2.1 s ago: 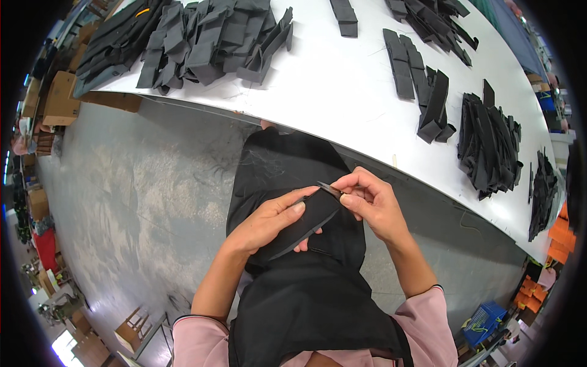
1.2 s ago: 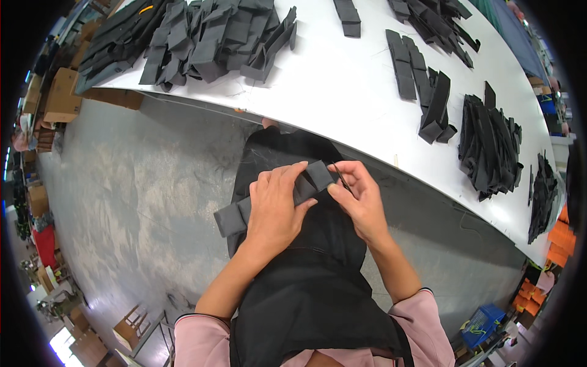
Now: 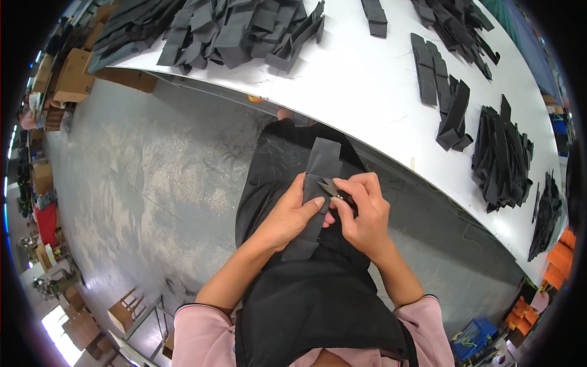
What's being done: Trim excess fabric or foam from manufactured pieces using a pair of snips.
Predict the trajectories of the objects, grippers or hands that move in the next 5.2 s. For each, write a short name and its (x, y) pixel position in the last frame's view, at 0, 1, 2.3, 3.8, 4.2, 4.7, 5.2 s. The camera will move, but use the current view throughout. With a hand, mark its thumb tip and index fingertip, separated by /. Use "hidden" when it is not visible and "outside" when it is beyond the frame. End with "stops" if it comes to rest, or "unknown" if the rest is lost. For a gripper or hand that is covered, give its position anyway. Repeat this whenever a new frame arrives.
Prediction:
dark grey stitched fabric strip: (314, 197) (319, 199) (323, 200) (326, 205) stops
thread snips with orange tie: (340, 195) (340, 198) (340, 202) (345, 206) (344, 202) (352, 211) (341, 189)
left hand: (323, 198)/(325, 181) (328, 207)/(331, 191) (331, 209)/(333, 180) (332, 218)/(334, 194) (327, 214)/(329, 196) (331, 211)/(334, 202) (327, 214)/(321, 210)
right hand: (338, 200)/(341, 184) (336, 202)/(339, 191) (335, 206)/(342, 194) (343, 206)/(346, 197) (342, 204)/(345, 194) (340, 209)/(348, 202) (330, 194)/(332, 184)

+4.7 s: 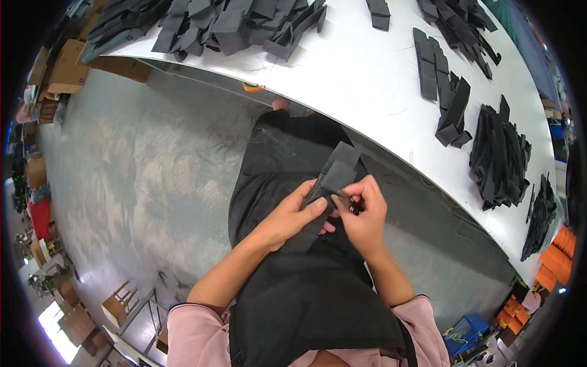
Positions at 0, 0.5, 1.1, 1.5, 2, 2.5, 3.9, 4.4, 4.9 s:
dark grey stitched fabric strip: (323, 195) (319, 197) (311, 196) (311, 188) (308, 178) (309, 180) (313, 181) (315, 186) (315, 185)
thread snips with orange tie: (349, 203) (338, 180) (327, 203) (330, 198) (329, 199) (331, 199) (355, 181) (358, 185) (344, 182)
left hand: (327, 203)/(330, 194) (323, 206)/(316, 202) (318, 206)/(307, 209) (315, 198)/(311, 195) (305, 177)/(312, 172) (305, 178)/(313, 176) (313, 178)/(318, 178) (314, 185)/(319, 180) (319, 196)/(312, 172)
right hand: (336, 201)/(344, 194) (326, 186)/(328, 175) (331, 210)/(332, 197) (329, 201)/(330, 190) (332, 204)/(332, 191) (335, 205)/(337, 192) (351, 184)/(357, 171) (351, 185)/(358, 175) (342, 182)/(346, 171)

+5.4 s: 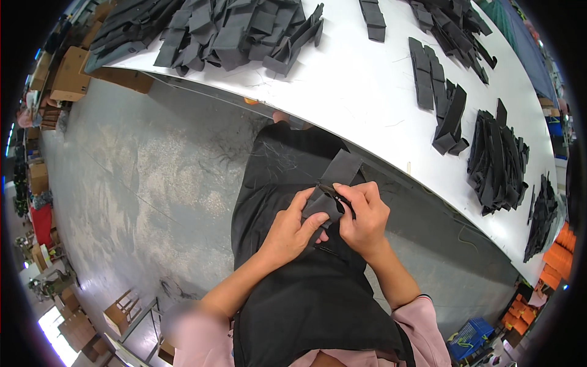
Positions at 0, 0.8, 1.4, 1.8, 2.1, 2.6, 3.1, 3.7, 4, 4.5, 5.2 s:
dark grey stitched fabric strip: (321, 204) (283, 161) (285, 165) (287, 163) (287, 161) (288, 167) (291, 170) (296, 172) (297, 175) (296, 175) (303, 187)
thread snips with orange tie: (340, 199) (323, 228) (317, 229) (316, 232) (319, 232) (339, 221) (328, 218) (329, 222) (330, 228) (314, 224) (340, 218)
left hand: (325, 213)/(320, 193) (275, 147)/(292, 150) (275, 146)/(292, 148) (277, 150)/(293, 146) (283, 153)/(294, 144) (283, 148)/(293, 147) (287, 153)/(296, 152) (294, 160)/(302, 158) (295, 160)/(302, 160) (291, 162)/(302, 162) (293, 174)/(308, 171)
right hand: (341, 200)/(340, 186) (320, 233)/(321, 220) (315, 232)/(318, 220) (314, 235)/(311, 222) (312, 226)/(307, 221) (327, 224)/(335, 206) (324, 223)/(327, 207) (327, 225)/(326, 212) (327, 229)/(327, 217) (314, 228)/(317, 220) (325, 215)/(328, 190)

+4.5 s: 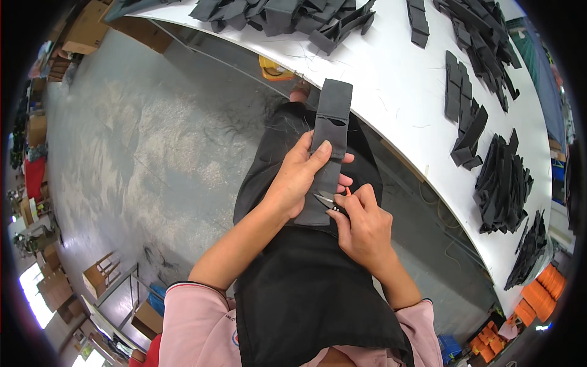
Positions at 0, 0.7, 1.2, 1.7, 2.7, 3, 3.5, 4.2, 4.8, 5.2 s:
dark grey stitched fabric strip: (327, 154) (329, 168) (332, 189) (318, 199) (319, 203) (318, 203) (320, 206) (319, 181) stops
thread snips with orange tie: (336, 207) (363, 205) (381, 166) (357, 165) (355, 212) (356, 211) (345, 205) (327, 242) (347, 191) (354, 201)
left hand: (327, 139)/(334, 142) (324, 152)/(334, 153) (327, 201)/(322, 184) (332, 208)/(321, 185) (333, 225)/(322, 187) (331, 226)/(322, 187) (332, 236)/(330, 191) (314, 141)/(318, 149) (322, 187)/(320, 186) (319, 184)/(312, 188)
right hand: (334, 212)/(341, 204) (347, 201)/(357, 175) (367, 156)/(364, 166) (344, 164)/(337, 165) (350, 214)/(357, 203) (349, 211)/(357, 205) (341, 211)/(348, 199) (320, 231)/(326, 217) (328, 193)/(329, 190) (349, 204)/(359, 189)

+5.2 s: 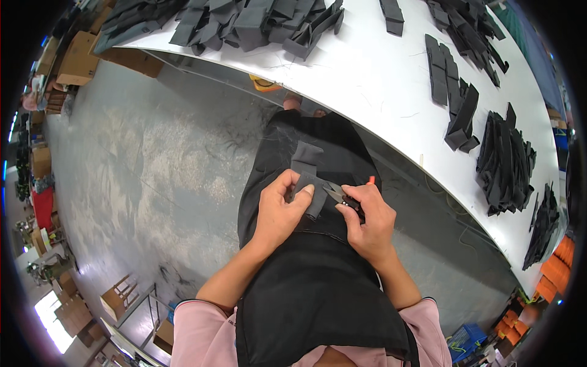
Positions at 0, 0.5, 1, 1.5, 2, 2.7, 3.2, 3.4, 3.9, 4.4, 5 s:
dark grey stitched fabric strip: (310, 183) (310, 183) (320, 189) (315, 202) (309, 189) (315, 196) (314, 196) (314, 197) (319, 201) (319, 197) (325, 174)
thread snips with orange tie: (345, 200) (342, 199) (349, 189) (337, 198) (350, 202) (344, 220) (348, 223) (344, 221) (333, 224) (337, 219) (360, 201)
left hand: (310, 187)/(304, 192) (316, 193)/(309, 196) (319, 195)/(316, 196) (314, 196)/(315, 200) (304, 179)/(310, 186) (311, 182)/(302, 202) (311, 183)/(308, 201) (313, 180)/(311, 198) (315, 186)/(303, 207) (316, 177)/(321, 188) (316, 160)/(325, 170)
right hand: (341, 204)/(348, 187) (339, 201)/(342, 189) (343, 198)/(343, 185) (321, 204)/(330, 201) (338, 206)/(351, 187) (336, 225)/(343, 211) (338, 226)/(346, 214) (338, 225)/(344, 214) (330, 227)/(339, 218) (331, 223)/(340, 213) (342, 198)/(345, 181)

